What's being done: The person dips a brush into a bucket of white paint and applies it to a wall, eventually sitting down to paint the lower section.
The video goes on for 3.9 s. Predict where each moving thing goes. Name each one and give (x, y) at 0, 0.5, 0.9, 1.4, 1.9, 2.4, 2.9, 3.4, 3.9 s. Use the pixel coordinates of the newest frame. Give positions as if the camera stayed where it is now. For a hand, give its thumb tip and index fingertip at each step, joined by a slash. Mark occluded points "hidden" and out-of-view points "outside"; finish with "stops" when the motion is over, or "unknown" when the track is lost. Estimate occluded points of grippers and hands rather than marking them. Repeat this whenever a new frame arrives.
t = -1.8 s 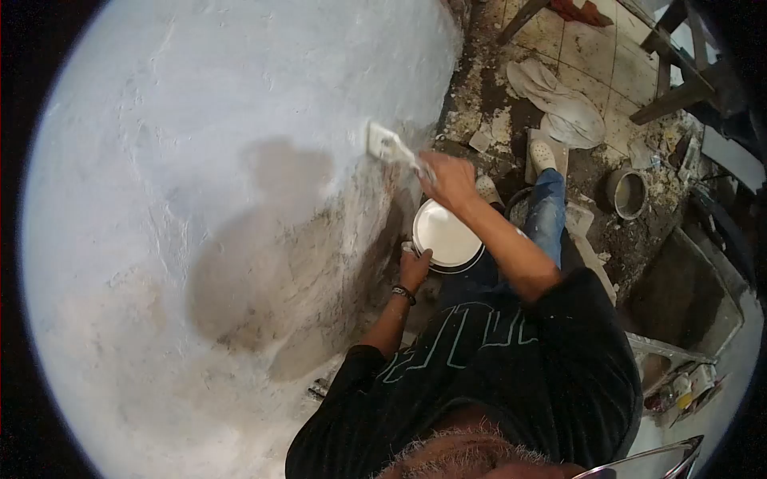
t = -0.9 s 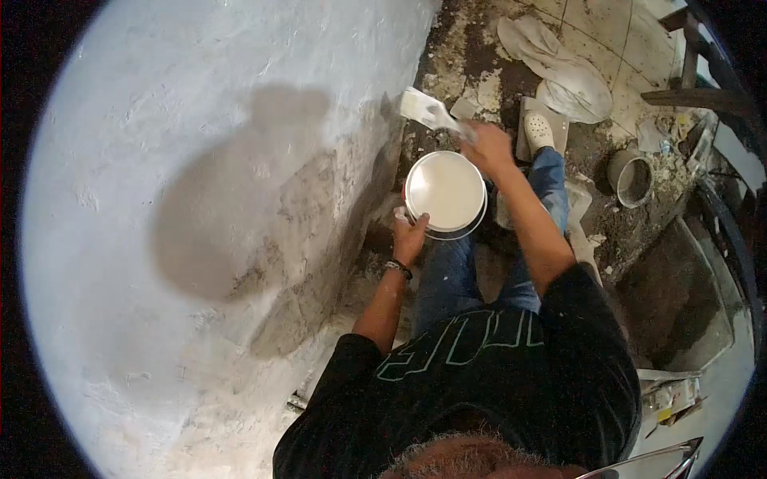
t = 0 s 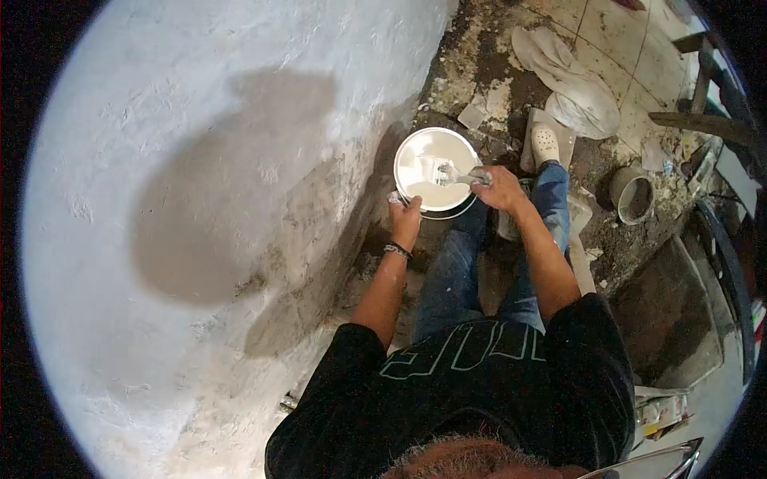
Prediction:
white paint brush: (448, 175) (401, 133) (408, 114) (419, 104) (386, 153) (395, 152) (413, 139) (418, 123) (363, 167)
orange and white paint bucket: (436, 171) (447, 185) (489, 218) (475, 213) (485, 211) (487, 213) (490, 209) (490, 207) (486, 212)
left hand: (419, 196)/(411, 185) (433, 214)/(432, 211) (465, 249)/(452, 245) (464, 242)/(451, 231) (467, 244)/(455, 233) (467, 246)/(457, 236) (473, 248)/(460, 235) (471, 250)/(456, 236) (467, 247)/(455, 239)
right hand: (473, 186)/(472, 176) (417, 163)/(421, 145) (419, 144)/(421, 130) (430, 124)/(433, 115) (423, 188)/(416, 166) (424, 192)/(421, 169) (433, 170)/(430, 157) (429, 149)/(429, 140) (406, 200)/(401, 175)

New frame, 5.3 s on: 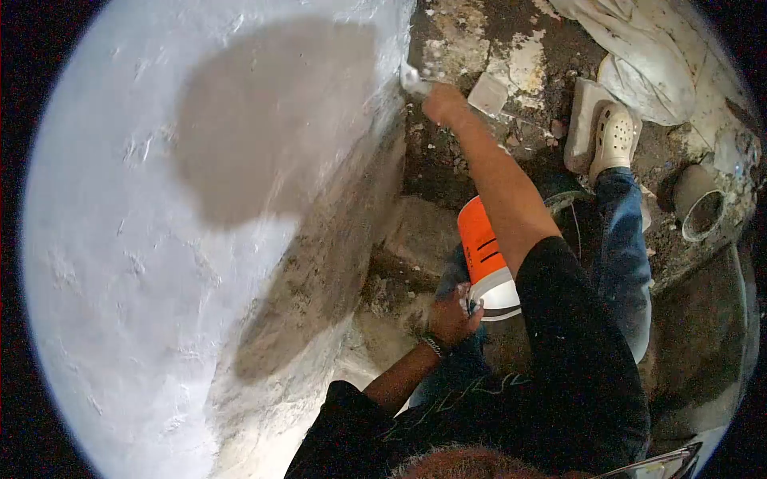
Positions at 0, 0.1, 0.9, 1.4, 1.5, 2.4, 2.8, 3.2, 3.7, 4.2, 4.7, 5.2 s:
white paint brush: (415, 83) (415, 85) (426, 33) (416, 81) (410, 92) (428, 89) (406, 107) (436, 105) (396, 144) (390, 137) (432, 109) (439, 72)
orange and white paint bucket: (491, 254) (489, 254) (491, 243) (495, 243) (499, 242) (502, 240) (499, 240) (498, 243) (497, 239) stops
left hand: (480, 304)/(466, 284) (478, 302)/(463, 282) (473, 296)/(459, 277) (476, 297)/(462, 277) (478, 297)/(463, 280) (476, 296)/(462, 276) (474, 296)/(460, 277) (472, 296)/(457, 277) (469, 294)/(456, 276) (473, 295)/(457, 276) stops
right hand: (429, 97)/(436, 94) (426, 102)/(435, 99) (432, 53)/(441, 50) (427, 97)/(434, 94) (422, 103)/(426, 101) (439, 111)/(442, 109) (423, 127)/(426, 122) (456, 123)/(460, 118) (437, 146)/(425, 132) (424, 155)/(420, 139) (466, 133)/(463, 117) (456, 96)/(460, 85)

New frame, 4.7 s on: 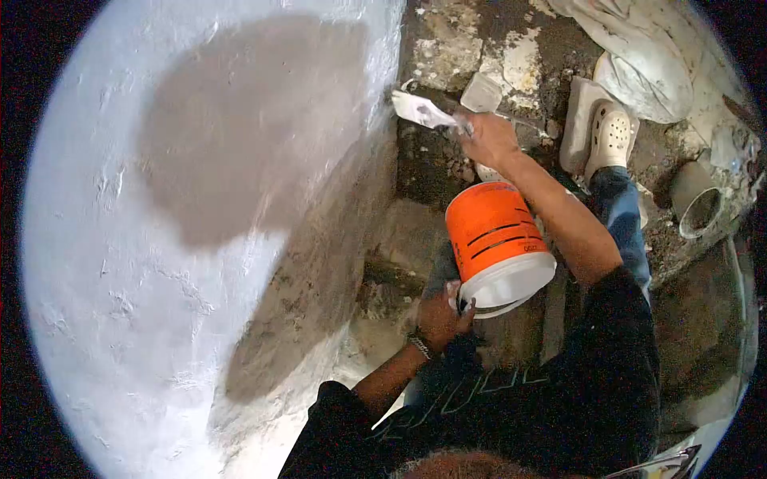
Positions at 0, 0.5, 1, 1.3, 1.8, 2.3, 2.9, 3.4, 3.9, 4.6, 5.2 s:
white paint brush: (425, 113) (431, 74) (401, 95) (399, 103) (406, 108) (399, 107) (375, 140) (372, 158) (386, 129) (269, 400) (348, 277)
orange and white paint bucket: (499, 245) (500, 246) (495, 247) (500, 245) (502, 244) (501, 247) (497, 263) (504, 260) (493, 260) (488, 309) (429, 364)
left hand: (473, 302)/(457, 281) (473, 301)/(458, 283) (475, 304)/(458, 283) (477, 303)/(462, 283) (478, 302)/(463, 283) (479, 304)/(463, 283) (482, 309)/(467, 288) (484, 311)/(469, 286) (476, 309)/(461, 285) (459, 349)/(442, 328) (414, 393)/(402, 372)
right hand: (461, 137)/(457, 120) (449, 98)/(454, 86) (412, 108)/(418, 107) (417, 122)/(416, 116) (433, 117)/(439, 111) (410, 119)/(417, 119) (398, 164)/(400, 154) (418, 160)/(410, 149) (405, 147)/(410, 136) (318, 430)/(315, 410) (377, 307)/(389, 281)

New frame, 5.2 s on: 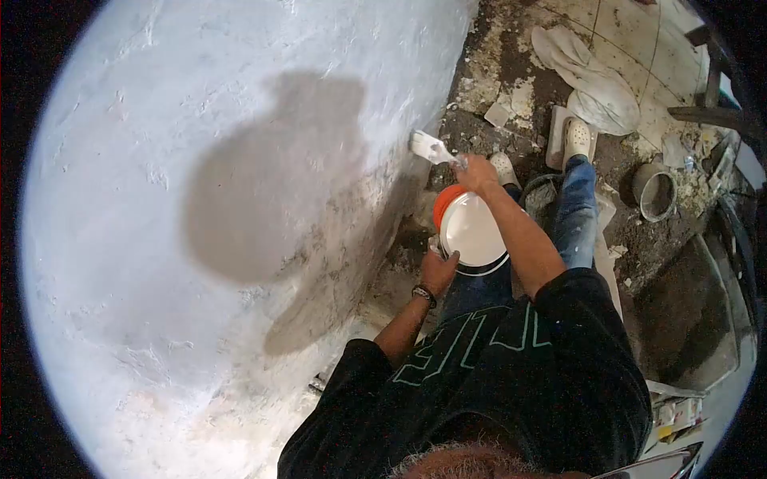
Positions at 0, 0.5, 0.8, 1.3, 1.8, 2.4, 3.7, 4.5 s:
white paint brush: (435, 151) (365, 214) (421, 154) (466, 122) (481, 172) (446, 159) (448, 136) (435, 133)
orange and white paint bucket: (471, 225) (469, 229) (463, 225) (472, 207) (475, 183) (460, 182) (519, 207) (517, 203)
left hand: (459, 251)/(448, 243) (447, 256)/(435, 241) (450, 250)/(438, 239) (456, 236)/(445, 229) (475, 209)/(461, 203) (453, 203)/(447, 207) (500, 236)/(488, 225) (499, 234)/(489, 223)
right hand: (449, 166)/(454, 161) (406, 227)/(402, 209) (444, 168)/(446, 157) (483, 140)/(486, 136) (486, 182)/(487, 178) (466, 174)/(466, 164) (461, 153)/(461, 145) (458, 142)/(455, 137)

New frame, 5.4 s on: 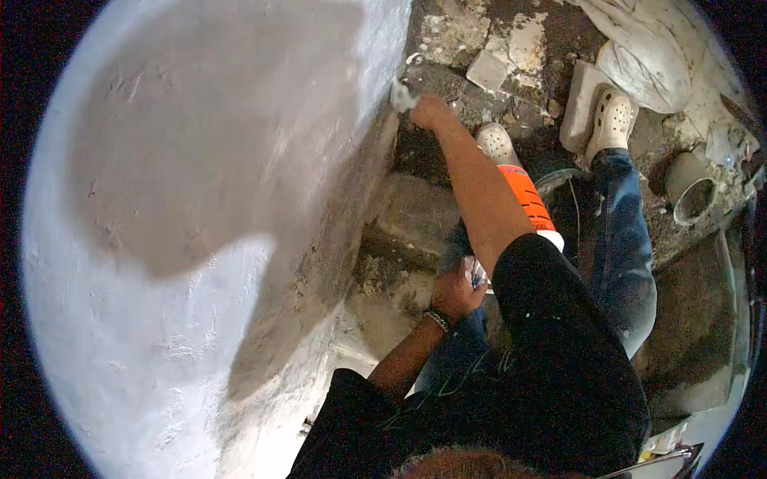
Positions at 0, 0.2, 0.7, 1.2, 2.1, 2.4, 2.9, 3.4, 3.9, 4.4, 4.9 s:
white paint brush: (404, 97) (412, 65) (403, 85) (395, 118) (530, 182) (495, 188) (489, 201) (419, 205) (373, 166) (395, 144) (395, 115)
orange and white paint bucket: (523, 216) (517, 220) (521, 217) (521, 218) (498, 218) (483, 204) (483, 199) (489, 195) (517, 219) (521, 214) (516, 207)
left hand: (481, 281)/(469, 261) (481, 280)/(469, 261) (486, 283)/(473, 266) (485, 281)/(472, 259) (479, 251)/(466, 238) (487, 244)/(471, 229) (466, 235)/(454, 223) (468, 232)/(460, 221) (486, 272)/(482, 249) (487, 268)/(483, 254) (484, 264)/(480, 244)
right hand: (411, 111)/(422, 108) (413, 91)/(424, 88) (407, 105)/(414, 102) (407, 129)/(411, 126) (571, 244)/(562, 217) (517, 212)/(517, 200) (521, 217)/(519, 211) (456, 236)/(455, 220) (390, 191)/(397, 184) (405, 150)/(415, 145) (397, 126)/(408, 123)

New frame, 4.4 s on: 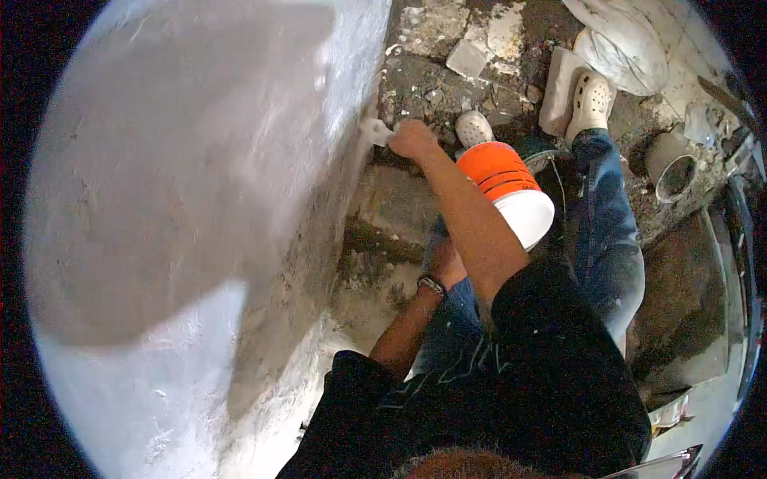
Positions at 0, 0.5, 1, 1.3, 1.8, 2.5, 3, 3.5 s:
white paint brush: (378, 132) (377, 103) (376, 85) (376, 75) (360, 131) (335, 225) (304, 343) (275, 388)
orange and white paint bucket: (507, 195) (502, 187) (506, 190) (506, 187) (501, 192) (504, 199) (506, 235) (483, 307)
left hand: (477, 251)/(471, 237) (474, 246)/(469, 227) (465, 248)/(450, 220) (467, 249)/(454, 216) (477, 246)/(464, 223) (483, 246)/(470, 215) (481, 281)/(458, 251) (451, 344)/(440, 318)
right hand: (387, 136)/(398, 132) (379, 114)/(390, 111) (377, 98)/(393, 99) (381, 87)/(397, 89) (367, 148)/(374, 140) (361, 254)/(361, 239) (344, 373)/(342, 354) (320, 411)/(328, 392)

